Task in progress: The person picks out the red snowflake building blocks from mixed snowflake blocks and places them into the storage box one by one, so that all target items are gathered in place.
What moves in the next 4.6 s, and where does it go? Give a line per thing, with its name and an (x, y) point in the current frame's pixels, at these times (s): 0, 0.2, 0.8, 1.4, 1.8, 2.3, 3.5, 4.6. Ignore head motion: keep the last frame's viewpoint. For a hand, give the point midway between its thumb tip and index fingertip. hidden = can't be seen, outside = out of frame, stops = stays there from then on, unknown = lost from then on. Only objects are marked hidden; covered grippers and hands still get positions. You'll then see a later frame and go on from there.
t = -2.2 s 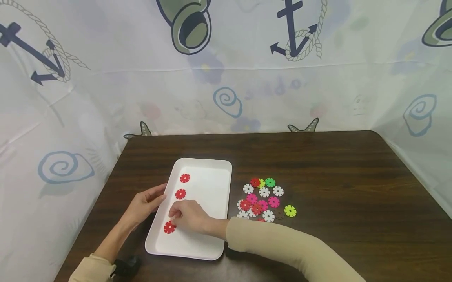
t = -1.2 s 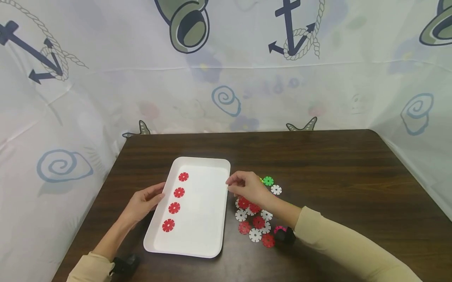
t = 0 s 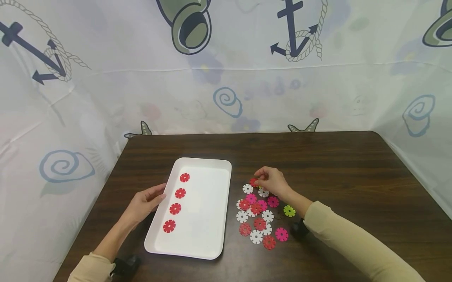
red snowflake block: (254, 183) (254, 183) (254, 182) (253, 182) (253, 183) (238, 186) (167, 241) (163, 242)
right hand: (249, 179) (248, 180) (249, 180) (248, 181) (248, 181) (232, 184) (161, 237) (161, 237)

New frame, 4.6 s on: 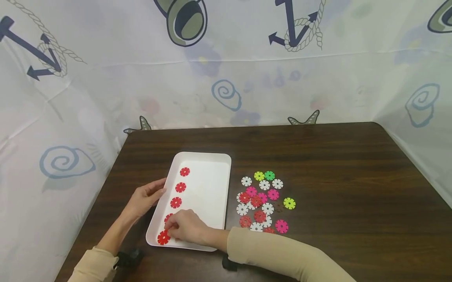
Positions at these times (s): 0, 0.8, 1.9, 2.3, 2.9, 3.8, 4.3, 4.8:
red snowflake block: (256, 201) (256, 201) (256, 201) (256, 201) (256, 201) (256, 201) (250, 193) (220, 176)
right hand: (161, 232) (165, 226) (233, 184) (245, 190) (249, 200) (250, 201) (248, 192) (215, 173)

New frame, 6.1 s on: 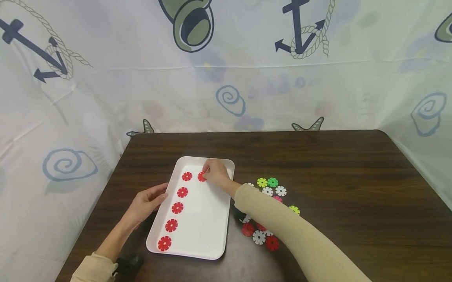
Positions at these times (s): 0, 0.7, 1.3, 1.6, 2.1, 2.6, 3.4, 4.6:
red snowflake block: (262, 226) (262, 226) (262, 226) (262, 226) (262, 226) (262, 226) (263, 225) (246, 200)
right hand: (197, 173) (199, 172) (212, 169) (225, 172) (246, 189) (254, 210) (256, 223) (241, 198)

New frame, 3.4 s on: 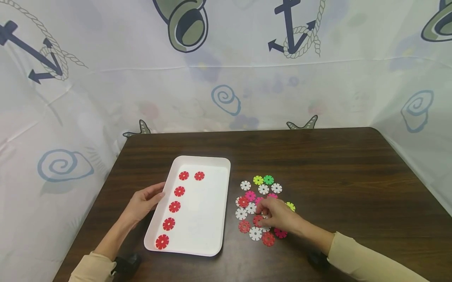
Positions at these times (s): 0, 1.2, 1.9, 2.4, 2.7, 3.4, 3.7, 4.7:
red snowflake block: (258, 221) (242, 197) (203, 181) (196, 185) stops
right hand: (252, 220) (237, 195) (198, 179) (191, 182) (190, 182) (191, 181) (194, 179) (232, 188)

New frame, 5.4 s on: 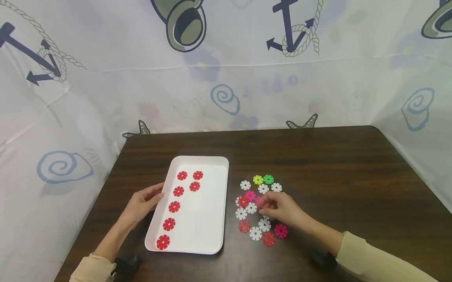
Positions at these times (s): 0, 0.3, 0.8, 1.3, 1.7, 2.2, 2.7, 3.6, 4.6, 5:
red snowflake block: (268, 240) (268, 240) (268, 240) (269, 238) (269, 238) (270, 238) (262, 229) (208, 193) (191, 199) (191, 199)
right hand: (254, 210) (261, 224) (262, 237) (262, 239) (262, 238) (262, 239) (254, 228) (201, 191) (184, 198) (184, 197)

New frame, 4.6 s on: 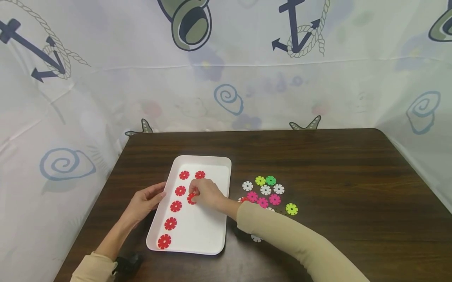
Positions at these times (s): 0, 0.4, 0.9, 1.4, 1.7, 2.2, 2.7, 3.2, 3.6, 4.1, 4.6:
right hand: (186, 197) (186, 197) (187, 194) (194, 190) (204, 188) (224, 186) (236, 192) (238, 200) stops

